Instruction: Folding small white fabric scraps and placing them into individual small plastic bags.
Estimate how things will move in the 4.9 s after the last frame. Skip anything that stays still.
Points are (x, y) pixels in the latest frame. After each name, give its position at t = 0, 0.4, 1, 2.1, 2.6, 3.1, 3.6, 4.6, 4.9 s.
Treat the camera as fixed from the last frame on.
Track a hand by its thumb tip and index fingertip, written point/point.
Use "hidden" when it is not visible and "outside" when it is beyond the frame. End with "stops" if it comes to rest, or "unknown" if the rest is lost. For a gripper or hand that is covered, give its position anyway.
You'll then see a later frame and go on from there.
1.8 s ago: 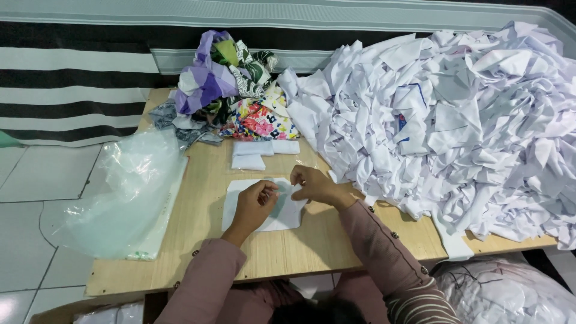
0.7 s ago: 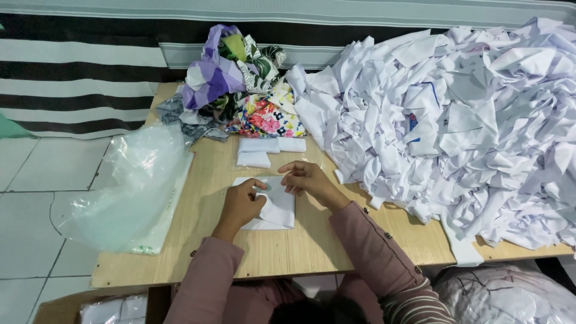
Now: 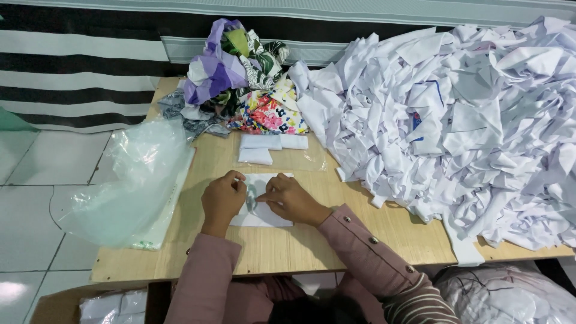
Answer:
white fabric scrap: (261, 202) (258, 201) (260, 201) (279, 196) (281, 194) (282, 199) (282, 200) (279, 193) (280, 193)
left hand: (237, 186)/(243, 184) (238, 189)/(231, 191) (249, 189)/(237, 186) (286, 206)/(287, 192) (287, 217)/(292, 212) (268, 228)/(276, 210) (268, 226)/(274, 219) (275, 223)/(271, 203) (269, 205)/(268, 202)
right hand: (269, 199)/(261, 199) (263, 205)/(256, 200) (271, 199)/(265, 196) (288, 181)/(285, 166) (292, 186)/(287, 172) (295, 185)/(288, 169) (286, 194)/(284, 195) (288, 205)/(283, 194) (289, 205)/(285, 192)

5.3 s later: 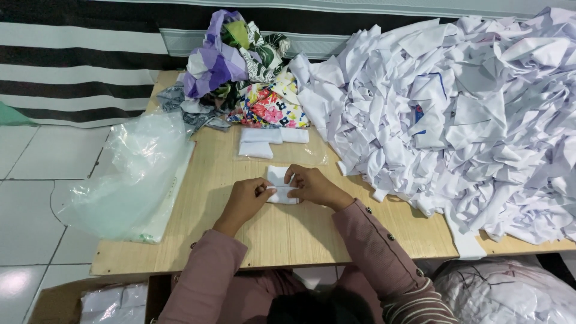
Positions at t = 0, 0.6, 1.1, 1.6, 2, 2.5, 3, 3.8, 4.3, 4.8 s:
white fabric scrap: (282, 185) (282, 186) (281, 185) (280, 181) (280, 180) (282, 176) (281, 175) (290, 167) (340, 135) (337, 139)
left hand: (271, 191)/(271, 189) (268, 191)/(273, 195) (275, 197)/(275, 192) (274, 186)/(273, 184) (273, 191)/(272, 180) (275, 174)/(269, 170) (276, 172)/(265, 166) (286, 160)/(274, 161) (324, 157)/(319, 152) (312, 148)/(310, 153)
right hand: (288, 196)/(287, 184) (290, 194)/(287, 191) (289, 196)/(287, 193) (290, 200)/(286, 187) (290, 185)/(287, 182) (292, 176)/(291, 172) (288, 176)/(290, 167) (291, 161)/(287, 156) (344, 133)/(347, 128) (343, 138)/(344, 131)

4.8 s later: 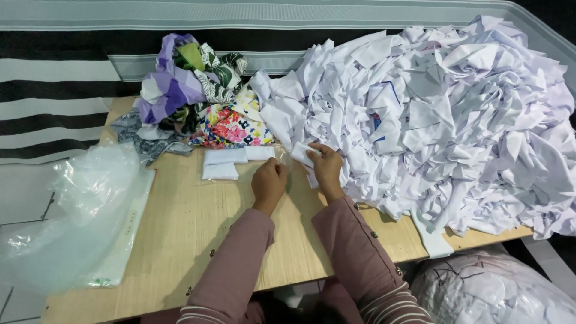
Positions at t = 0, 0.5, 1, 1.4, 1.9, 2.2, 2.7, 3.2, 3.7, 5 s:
white fabric scrap: (304, 154) (289, 162) (270, 171) (255, 178) (266, 181) (266, 184) (270, 180) hidden hidden hidden
small clear plastic bag of folded white fabric: (240, 163) (239, 164) (238, 168) (239, 170) (241, 169) (242, 172) (255, 173) (264, 156) (263, 166) (242, 182)
left hand: (280, 166)/(278, 171) (281, 165)/(279, 167) (282, 164)/(280, 166) (287, 168)/(284, 170) (262, 158)/(260, 158) (268, 168)/(269, 156) (269, 158)/(266, 154) (259, 137)/(252, 139) (255, 156)/(246, 151) (246, 190)/(229, 164)
right hand: (309, 153)/(311, 146) (294, 158)/(293, 151) (283, 164)/(278, 159) (279, 172)/(275, 171) (273, 184)/(272, 177) (275, 175)/(272, 173) (297, 146)/(291, 141) (276, 147)/(276, 140) (278, 148)/(275, 148) (253, 183)/(254, 173)

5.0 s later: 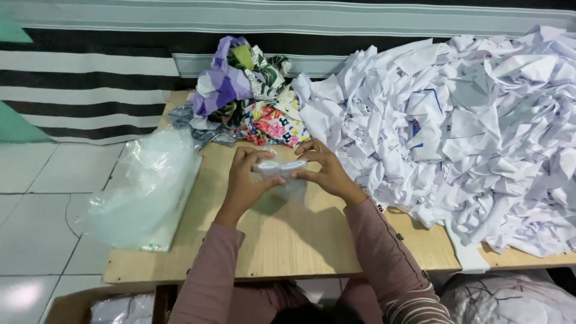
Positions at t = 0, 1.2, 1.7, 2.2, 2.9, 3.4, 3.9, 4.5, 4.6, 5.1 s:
small clear plastic bag of folded white fabric: (282, 173) outside outside outside hidden hidden hidden hidden hidden hidden
left hand: (285, 180)/(272, 155) outside outside outside (69, 316)/(57, 295) (321, 159)/(326, 143) (420, 134)/(427, 124) (430, 123)/(436, 117) (432, 117)/(440, 106) (440, 108)/(431, 104)
right hand: (292, 174)/(294, 165) outside outside outside outside/(56, 314) (333, 173)/(332, 146) (427, 132)/(428, 121) (468, 105)/(472, 101) (464, 102)/(469, 99) (473, 86)/(471, 87)

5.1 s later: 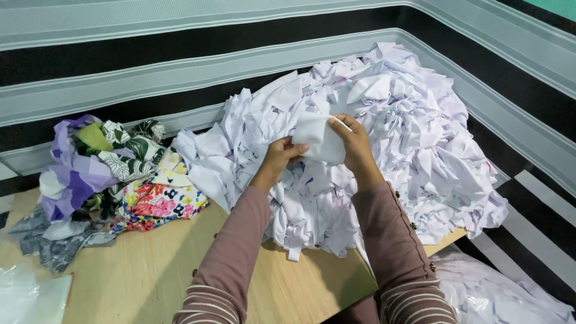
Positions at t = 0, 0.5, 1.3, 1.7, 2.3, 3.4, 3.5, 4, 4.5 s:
long plain white fabric scrap: (319, 139) (303, 146) (313, 157) (292, 156) (227, 176) (172, 260) (171, 261) (174, 259) (167, 279)
left hand: (311, 144)/(304, 139) (299, 139)/(292, 145) (285, 152)/(284, 151) (298, 122)/(291, 121) (188, 138)/(189, 141) (122, 262)/(113, 253) (123, 261)/(115, 253) (166, 254)/(165, 249) (264, 222)/(268, 216)
right hand: (328, 121)/(329, 120) (304, 159)/(305, 149) (344, 117)/(339, 115) (297, 144)/(306, 121) (285, 158)/(276, 150) (229, 223)/(231, 217) (230, 221)/(230, 217) (224, 229)/(218, 224) (308, 186)/(288, 179)

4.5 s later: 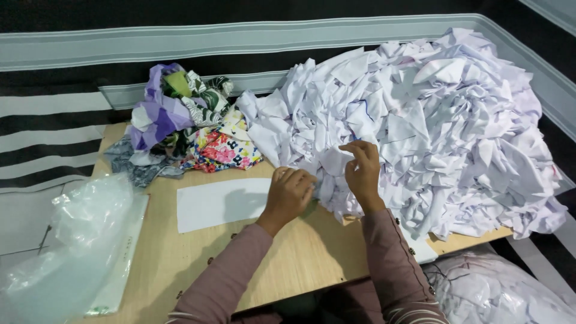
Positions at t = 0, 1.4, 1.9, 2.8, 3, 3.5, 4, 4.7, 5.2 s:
long plain white fabric scrap: (229, 203) (229, 203) (229, 203) (229, 203) (229, 203) (229, 203) (229, 203) (208, 226) (208, 226)
white fabric scrap with red line: (336, 162) (338, 160) (287, 160) (234, 198) (233, 199) (232, 197) (229, 198) (222, 203) (221, 202)
left hand: (310, 186)/(315, 180) (335, 164)/(324, 130) (287, 140)/(281, 138) (189, 203)/(182, 199) (190, 205)/(183, 199) (187, 206)/(181, 199) (255, 202)/(256, 195) (267, 205)/(249, 182) (249, 201)/(241, 182)
right hand: (357, 159)/(341, 148) (325, 144)/(322, 139) (294, 142)/(289, 126) (271, 188)/(273, 180) (274, 189)/(277, 183) (280, 182)/(286, 175) (280, 182)/(285, 180) (254, 189)/(254, 178) (256, 185)/(255, 175)

